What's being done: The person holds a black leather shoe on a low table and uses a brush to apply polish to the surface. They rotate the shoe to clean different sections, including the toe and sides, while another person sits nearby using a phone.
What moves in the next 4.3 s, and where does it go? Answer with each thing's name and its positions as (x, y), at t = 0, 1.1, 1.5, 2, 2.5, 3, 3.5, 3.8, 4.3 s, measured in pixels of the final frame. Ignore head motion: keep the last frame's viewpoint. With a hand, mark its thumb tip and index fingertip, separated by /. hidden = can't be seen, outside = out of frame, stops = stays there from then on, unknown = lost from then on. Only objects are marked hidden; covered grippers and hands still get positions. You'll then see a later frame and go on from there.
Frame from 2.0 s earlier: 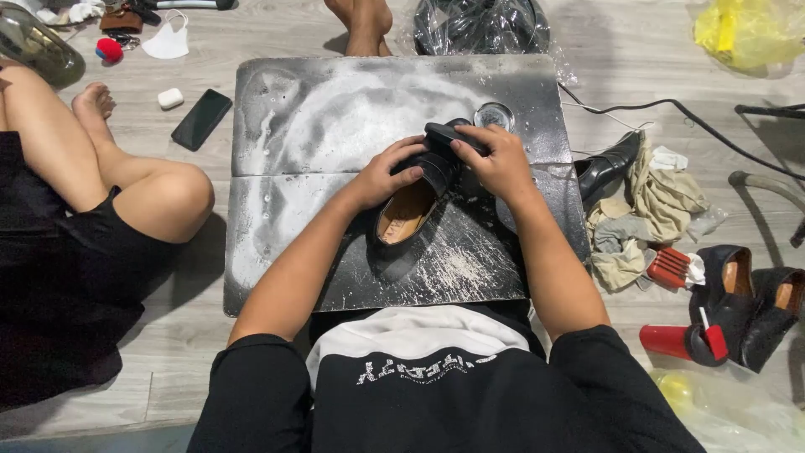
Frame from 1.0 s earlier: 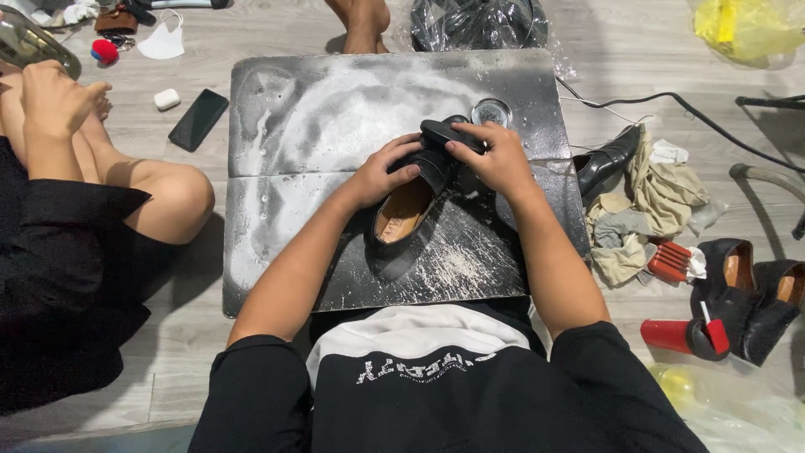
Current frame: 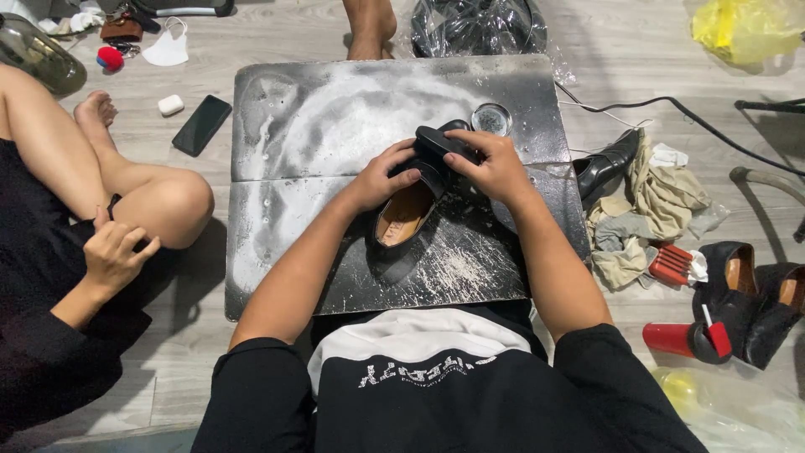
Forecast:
black oval shoe brush: (445, 145) (445, 146) (453, 168) (469, 154) (524, 59) (450, 147) (465, 147) (461, 153) (464, 146)
left hand: (423, 174)/(424, 152) (423, 175)/(425, 153) (428, 178)/(429, 155) (429, 178)/(435, 156) (426, 177)/(434, 159) (424, 177)/(418, 130) (425, 177)/(435, 153) (424, 177)/(416, 133) (425, 176)/(419, 137)
right hand: (444, 157)/(445, 135) (449, 158)/(448, 134) (478, 160)/(454, 152) (494, 146)/(475, 144) (556, 60)/(514, 54) (452, 163)/(460, 138) (463, 169)/(467, 134) (461, 178)/(463, 142) (461, 168)/(465, 133)

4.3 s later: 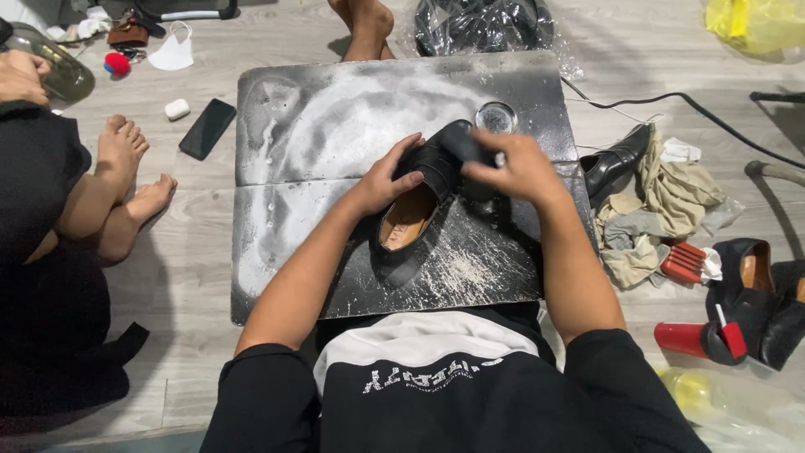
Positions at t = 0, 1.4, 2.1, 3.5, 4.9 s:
left hand: (426, 177)/(420, 137) (423, 175)/(423, 142) (421, 175)/(424, 145) (422, 175)/(425, 145) (425, 177)/(436, 156)

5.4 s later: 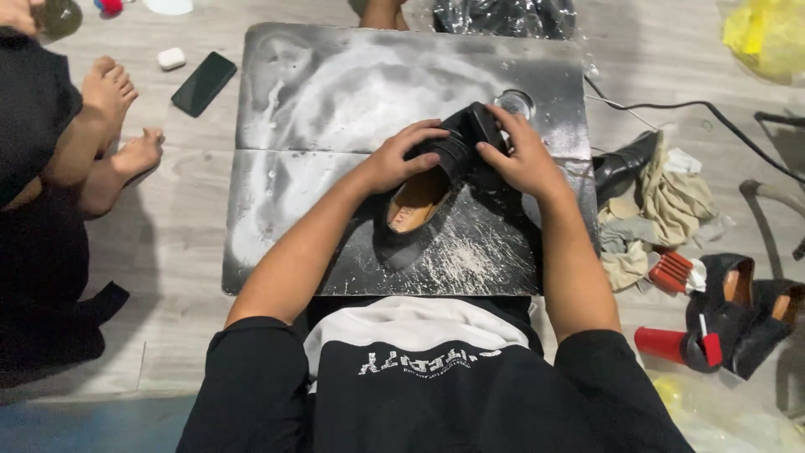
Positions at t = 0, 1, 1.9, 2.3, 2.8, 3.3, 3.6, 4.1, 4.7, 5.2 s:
left hand: (440, 158)/(447, 132) (442, 158)/(451, 134) (441, 158)/(450, 135) (441, 157)/(451, 135) (441, 156)/(449, 130) (440, 156)/(445, 129) (442, 156)/(447, 131) (441, 156)/(437, 103) (439, 157)/(445, 125) (441, 158)/(445, 112)
right hand: (478, 148)/(486, 106) (482, 152)/(487, 116) (485, 146)/(485, 117) (484, 142)/(483, 116) (483, 149)/(485, 118) (474, 161)/(475, 123) (478, 161)/(475, 125) (474, 147)/(472, 112) stops

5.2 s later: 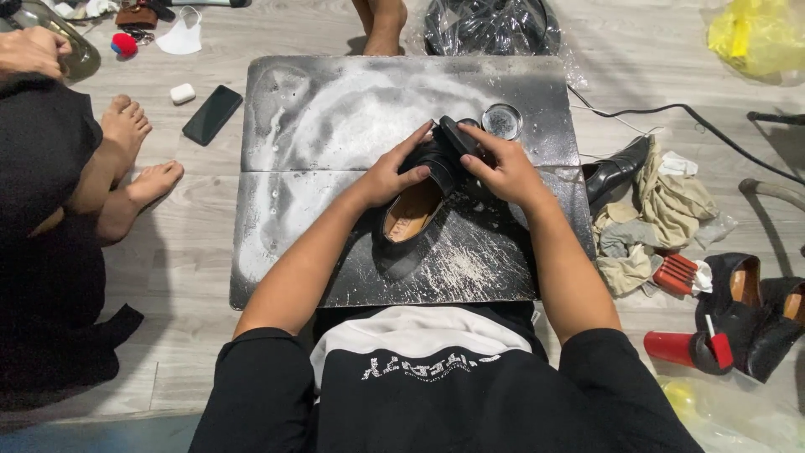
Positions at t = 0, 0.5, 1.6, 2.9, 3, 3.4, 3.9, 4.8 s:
black oval shoe brush: (458, 140) (456, 133) (445, 133) (447, 128) (448, 129) (444, 134) (456, 127) (457, 129)
left hand: (433, 170)/(435, 127) (432, 171)/(438, 138) (431, 173)/(438, 151) (420, 160)/(443, 148) (422, 161)/(441, 149) (421, 158)/(441, 151) (421, 156)/(447, 150) (427, 162)/(443, 150)
right hand: (461, 160)/(459, 127) (466, 152)/(464, 120) (457, 150)/(455, 128) (460, 149)/(461, 126) (461, 147)/(463, 124) (452, 159)/(457, 129) (465, 147)/(471, 120) (462, 146)/(473, 114)

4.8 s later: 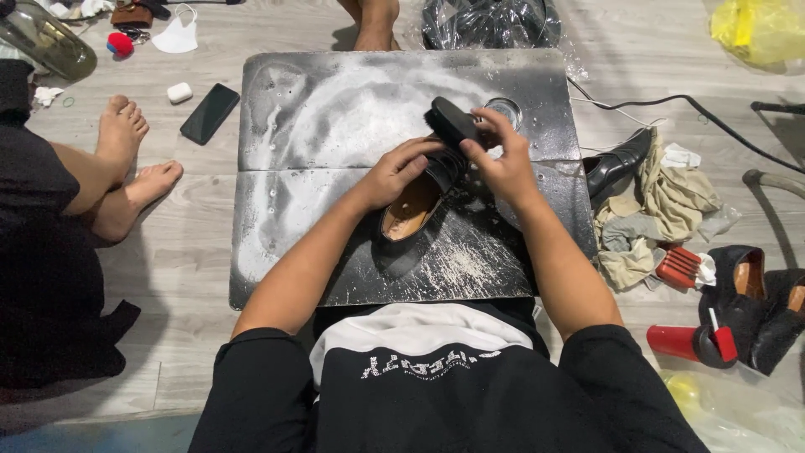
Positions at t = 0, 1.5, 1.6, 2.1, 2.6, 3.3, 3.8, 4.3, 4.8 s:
black oval shoe brush: (454, 125) (464, 136) (469, 133) (472, 132) (475, 136) (475, 134) (477, 133) (475, 137) (480, 129)
left hand: (424, 159)/(441, 146) (437, 174)/(427, 118) (438, 174)/(428, 119) (437, 175)/(430, 125) unknown
right hand: (459, 142)/(470, 110) (459, 157)/(463, 120) (463, 153)/(466, 117) (468, 150)/(476, 120) (470, 156)/(480, 118) (471, 154)/(481, 114) (471, 155)/(481, 113) (466, 159)/(479, 122) (468, 149)/(489, 111)

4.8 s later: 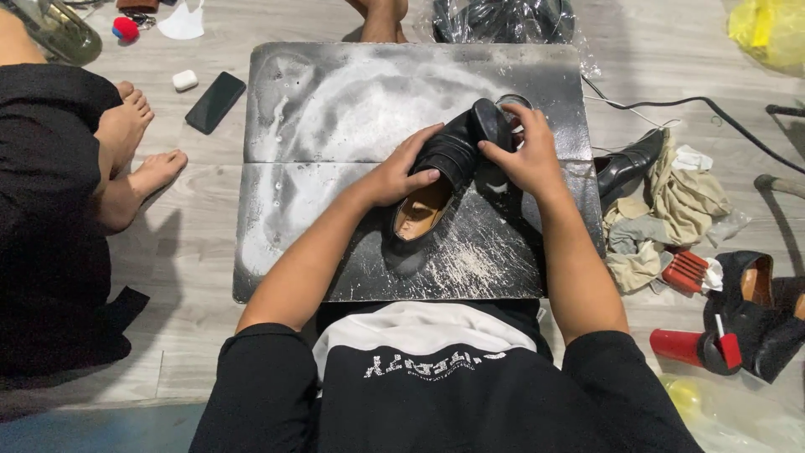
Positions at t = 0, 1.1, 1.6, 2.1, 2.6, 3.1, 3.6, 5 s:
black oval shoe brush: (492, 126) (496, 182) (497, 119) (512, 118) (495, 136) (502, 115) (500, 125) (457, 154)
left hand: (442, 176)/(444, 126) (430, 147)/(443, 124) (421, 139)/(446, 129) (417, 136)/(443, 126) (419, 142)/(441, 129) (422, 141)/(441, 127) (430, 153)/(448, 136) (441, 166)/(433, 114)
right hand: (480, 146)/(502, 107) (494, 171)/(500, 154) (515, 112)/(513, 123) (515, 126)/(517, 103) (502, 146)/(497, 112) (515, 120)/(511, 97) (487, 146)/(495, 108) (461, 176)/(466, 142)

